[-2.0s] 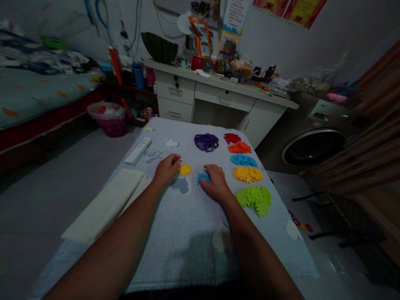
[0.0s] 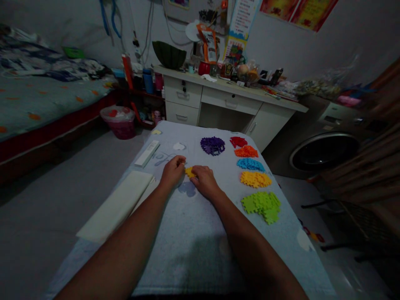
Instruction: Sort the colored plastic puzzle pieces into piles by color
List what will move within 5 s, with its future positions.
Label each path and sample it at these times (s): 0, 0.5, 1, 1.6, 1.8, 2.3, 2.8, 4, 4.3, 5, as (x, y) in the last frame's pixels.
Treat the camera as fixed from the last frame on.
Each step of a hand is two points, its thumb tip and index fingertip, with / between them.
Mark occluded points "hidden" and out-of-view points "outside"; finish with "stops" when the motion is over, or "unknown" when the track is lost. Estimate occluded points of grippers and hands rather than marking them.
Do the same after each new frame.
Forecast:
yellow puzzle piece: (190, 172) (199, 175) (207, 172) (253, 174) hidden hidden hidden hidden hidden hidden
bunch of green puzzle pieces: (262, 205) (262, 205) (262, 205) (262, 205) (262, 205) (262, 205) (262, 205) (262, 206) (265, 207) (253, 201)
left hand: (183, 165)/(186, 160) (185, 165)/(187, 161) (187, 165)/(187, 162) (187, 165)/(187, 162) (187, 165)/(187, 162) (187, 166)/(188, 163) (188, 171)/(191, 167) (246, 215)/(243, 186) (262, 225)/(261, 189) (248, 213)/(253, 184)
right hand: (191, 180)/(190, 174) (200, 172)/(200, 166) (207, 179)/(207, 162) (259, 180)/(254, 165) (261, 181)/(254, 167) (215, 188)/(211, 176) (204, 190)/(203, 181) (272, 193)/(269, 190) (267, 195)/(264, 190) (257, 186)/(251, 185)

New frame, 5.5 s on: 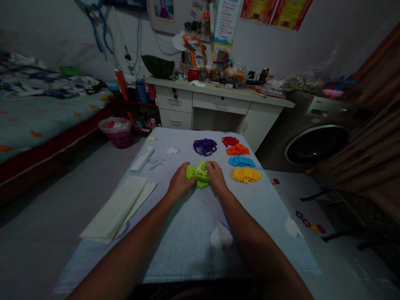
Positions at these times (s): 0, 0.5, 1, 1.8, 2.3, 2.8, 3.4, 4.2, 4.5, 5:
bunch of yellow puzzle pieces: (246, 175) (246, 175) (246, 175) (246, 175) (239, 175) (233, 175) (194, 172) (192, 182) (195, 179) (198, 178)
left hand: (195, 177)/(190, 163) (192, 180)/(188, 166) (192, 181)/(191, 171) (204, 191)/(205, 176) (233, 187)/(234, 168) (233, 183)/(232, 164) (187, 177)/(188, 157) (184, 170)/(183, 159) (199, 169)/(199, 159) (192, 185)/(196, 182)
right hand: (207, 165)/(205, 164) (204, 172)/(206, 167) (204, 174)/(199, 165) (256, 163)/(254, 162) (245, 168)/(247, 167) (237, 164)/(232, 169) (203, 168)/(200, 165) (205, 190)/(197, 185) (209, 177)/(205, 172) (217, 174)/(214, 171)

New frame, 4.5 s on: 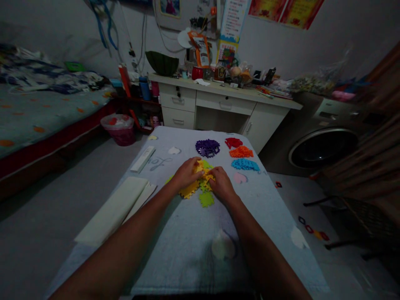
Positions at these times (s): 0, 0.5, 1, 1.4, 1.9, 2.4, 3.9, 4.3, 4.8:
bunch of blue puzzle pieces: (245, 165) (245, 165) (241, 164) (241, 165) (232, 164) (201, 171) (199, 183) stops
bunch of purple puzzle pieces: (208, 148) (208, 148) (208, 148) (208, 148) (208, 148) (208, 148) hidden (198, 149) (188, 169)
left hand: (201, 172)/(201, 161) (194, 189)/(197, 185) (222, 179)/(223, 172) (235, 176)/(237, 159) (231, 171)/(230, 160) (186, 172)/(192, 157) (185, 162)/(180, 155) (185, 162)/(181, 155) (172, 153)/(179, 154)
right hand: (211, 180)/(207, 175) (219, 178)/(217, 174) (249, 161)/(254, 160) (243, 161)/(244, 159) (235, 154)/(230, 155) (210, 167)/(208, 160) unknown

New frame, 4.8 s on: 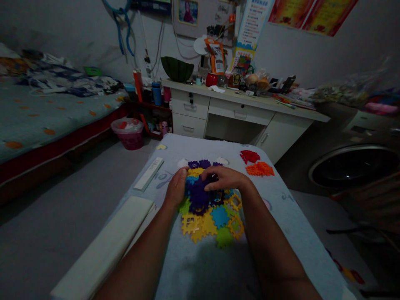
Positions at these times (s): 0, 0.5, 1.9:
left hand: (184, 170)/(190, 169) (195, 178)/(194, 173) (198, 182)/(195, 175)
right hand: (205, 189)/(203, 181) (215, 193)/(207, 182) unknown

